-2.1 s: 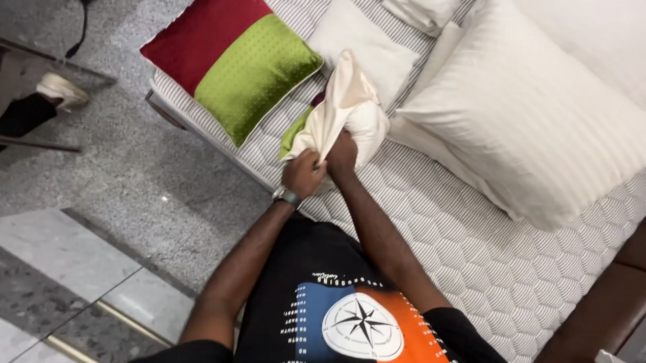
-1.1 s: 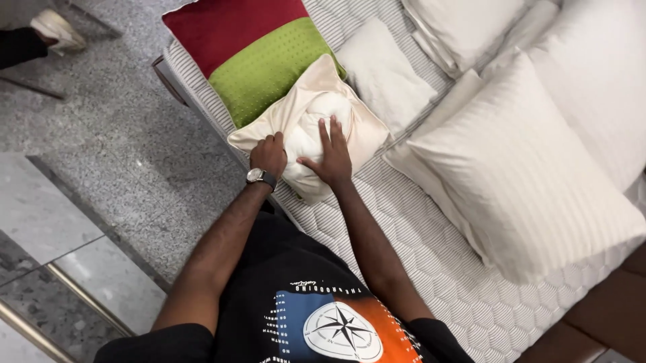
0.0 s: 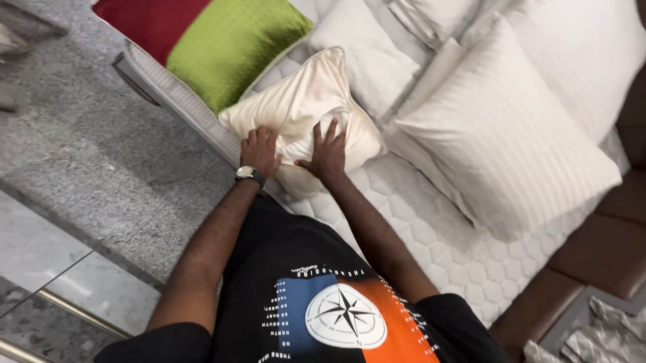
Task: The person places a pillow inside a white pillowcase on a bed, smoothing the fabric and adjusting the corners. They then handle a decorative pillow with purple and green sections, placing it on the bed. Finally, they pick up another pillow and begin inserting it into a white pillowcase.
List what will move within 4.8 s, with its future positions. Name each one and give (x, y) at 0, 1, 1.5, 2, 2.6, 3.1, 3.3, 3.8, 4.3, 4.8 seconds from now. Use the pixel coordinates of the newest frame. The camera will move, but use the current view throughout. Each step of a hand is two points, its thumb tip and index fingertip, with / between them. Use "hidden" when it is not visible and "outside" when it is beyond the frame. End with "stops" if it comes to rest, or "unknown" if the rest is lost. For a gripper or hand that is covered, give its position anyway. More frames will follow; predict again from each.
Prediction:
purple and green cushion with cream back: (301, 121) (332, 167) (325, 168) (326, 167) (319, 172) (327, 175) (328, 174) stops
left hand: (281, 156)/(275, 131) (311, 189)/(308, 151) (310, 186)/(319, 164) (305, 176)/(295, 148) (306, 185)/(279, 168) (303, 192)/(291, 158) (303, 196)/(311, 158) (306, 194)/(291, 173) (308, 193)/(316, 173) (303, 175)/(295, 161)
right hand: (295, 165)/(320, 122) (349, 204)/(363, 197) (359, 206)/(381, 188) (348, 178)/(367, 160) (355, 190)/(355, 180) (371, 189)/(380, 185) (365, 188)/(370, 184) (362, 190)/(366, 189) (330, 190)/(333, 186) (343, 197)/(355, 190)

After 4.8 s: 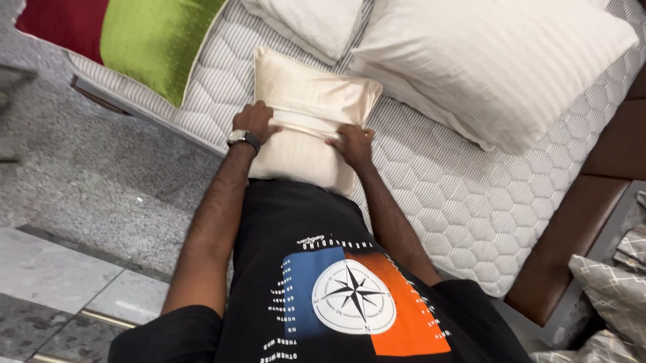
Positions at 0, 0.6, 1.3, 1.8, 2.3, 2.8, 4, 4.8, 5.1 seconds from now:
purple and green cushion with cream back: (310, 121) (317, 129) (307, 126) (327, 134) (329, 141) (329, 153) (311, 145) (290, 105) (287, 103)
left hand: (281, 130)/(270, 118) (289, 141)/(274, 125) (288, 138)/(276, 117) (318, 149)/(304, 118) (331, 158)/(302, 123) (336, 154)/(309, 127) (304, 171)/(272, 139) (265, 131)/(239, 118) (299, 154)/(280, 115)
right hand: (326, 143)/(337, 133) (340, 144)/(360, 133) (314, 140)/(334, 124) (310, 135)/(315, 119) (317, 130)/(333, 119) (321, 142)/(333, 132) (344, 139)/(349, 137) (311, 153)/(319, 109) (311, 165)/(314, 116)

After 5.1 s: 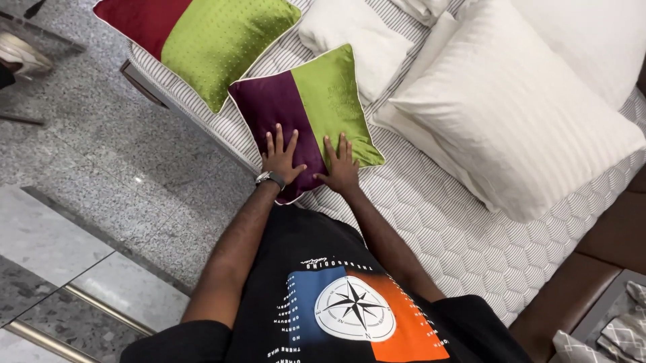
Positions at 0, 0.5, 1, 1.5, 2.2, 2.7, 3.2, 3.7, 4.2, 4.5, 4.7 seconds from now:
purple and green cushion with cream back: (305, 121) (305, 121) (326, 131) (324, 131) (306, 127) (300, 122) (302, 117) (301, 117) (301, 118) stops
left hand: (305, 168)/(297, 130) (302, 181)/(293, 132) (296, 181)/(257, 160) (259, 161)/(259, 142) (290, 153)/(278, 118) (274, 148)/(292, 121) (271, 139)/(290, 119) (273, 140)/(290, 120) (277, 139)/(290, 117) stops
right hand: (313, 179)/(326, 137) (341, 148)/(357, 121) (352, 180)/(369, 152) (334, 204)/(341, 194) (331, 147)/(335, 136) (330, 147)/(359, 110) (341, 155)/(363, 132) (341, 154)/(359, 140) stops

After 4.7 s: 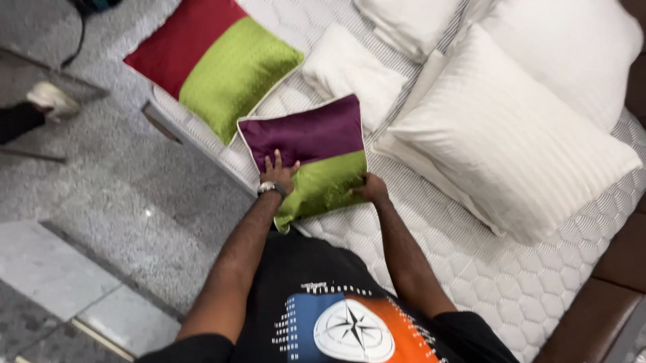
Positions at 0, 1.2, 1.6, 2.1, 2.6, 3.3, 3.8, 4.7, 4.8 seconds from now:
purple and green cushion with cream back: (308, 161) (314, 168) (319, 177) (316, 181) (316, 182) (325, 172) (320, 181) (339, 155) (338, 161)
left hand: (285, 181)/(299, 161) (295, 179)/(297, 163) (320, 195)/(289, 149) (320, 193)/(289, 155) (317, 191)/(289, 154) (306, 206)/(265, 185) (298, 205)/(289, 202) (287, 148)/(279, 135) (291, 152)/(282, 138)
right hand: (349, 194)/(361, 178) (364, 182)/(369, 178) (322, 191)/(353, 149) (319, 195)/(345, 152) (316, 193)/(345, 152) (355, 184)/(362, 177) (368, 188)/(365, 196) (346, 184)/(372, 150) (331, 199)/(351, 149)

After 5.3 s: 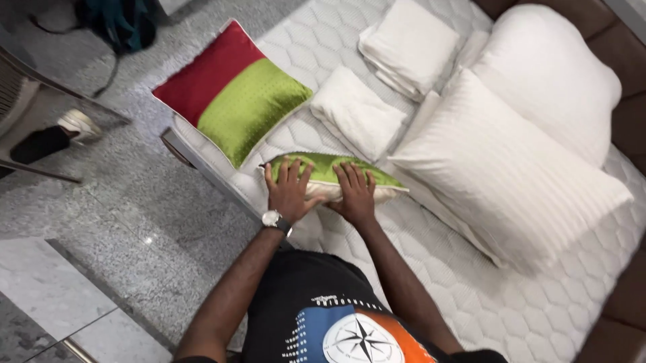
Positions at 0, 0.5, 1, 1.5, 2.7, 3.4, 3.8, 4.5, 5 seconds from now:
purple and green cushion with cream back: (331, 178) (339, 180) (335, 180) (337, 178) (338, 187) (333, 196) (324, 213) (318, 231) (310, 218)
left hand: (325, 199)/(310, 166) (331, 199)/(317, 158) (329, 199)/(311, 163) (330, 200)/(312, 163) (333, 208)/(315, 180) (331, 226)/(309, 200) (278, 198)/(246, 190) (276, 240)/(267, 225) (270, 263)/(261, 245)
right hand: (321, 204)/(336, 166) (328, 204)/(343, 166) (326, 204)/(338, 165) (327, 204)/(340, 164) (327, 209)/(340, 181) (324, 224)/(338, 200) (310, 236)/(330, 218) (364, 232)/(357, 243) (364, 220)/(350, 222)

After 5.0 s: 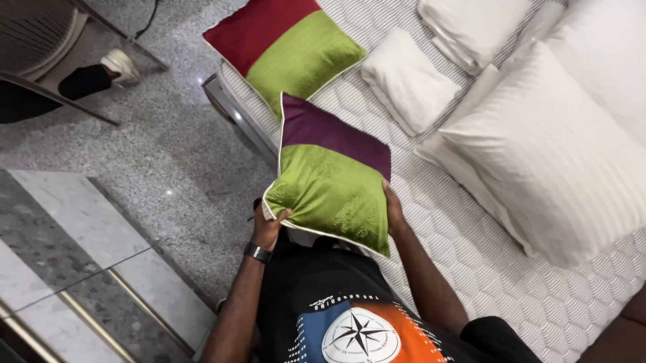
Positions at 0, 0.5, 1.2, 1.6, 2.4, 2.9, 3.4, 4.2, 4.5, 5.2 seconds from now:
purple and green cushion with cream back: (331, 173) (303, 174) (291, 131) (279, 78) (290, 76) (284, 74) (280, 70) (286, 93) (311, 114) (360, 234)
red and green cushion: (285, 46) (285, 46) (285, 46) (285, 46) (285, 46) (285, 46) outside outside (370, 29) (463, 226)
left hand: (288, 212)/(281, 194) (222, 192)/(252, 189) (267, 171)/(267, 160) (270, 141)/(270, 134) (229, 85)/(201, 84) (276, 69)/(261, 35) (268, 52)/(247, 29) (268, 55)/(261, 46) (296, 56)/(299, 61) (386, 173)/(374, 183)
right hand: (385, 182)/(370, 184) (358, 182)/(364, 175) (343, 125)/(355, 104) (337, 85)/(373, 63) (321, 123)/(336, 113) (299, 82)/(350, 88) (308, 73)/(330, 88) (326, 95)/(339, 111) (358, 135)/(363, 149) (381, 302)/(372, 291)

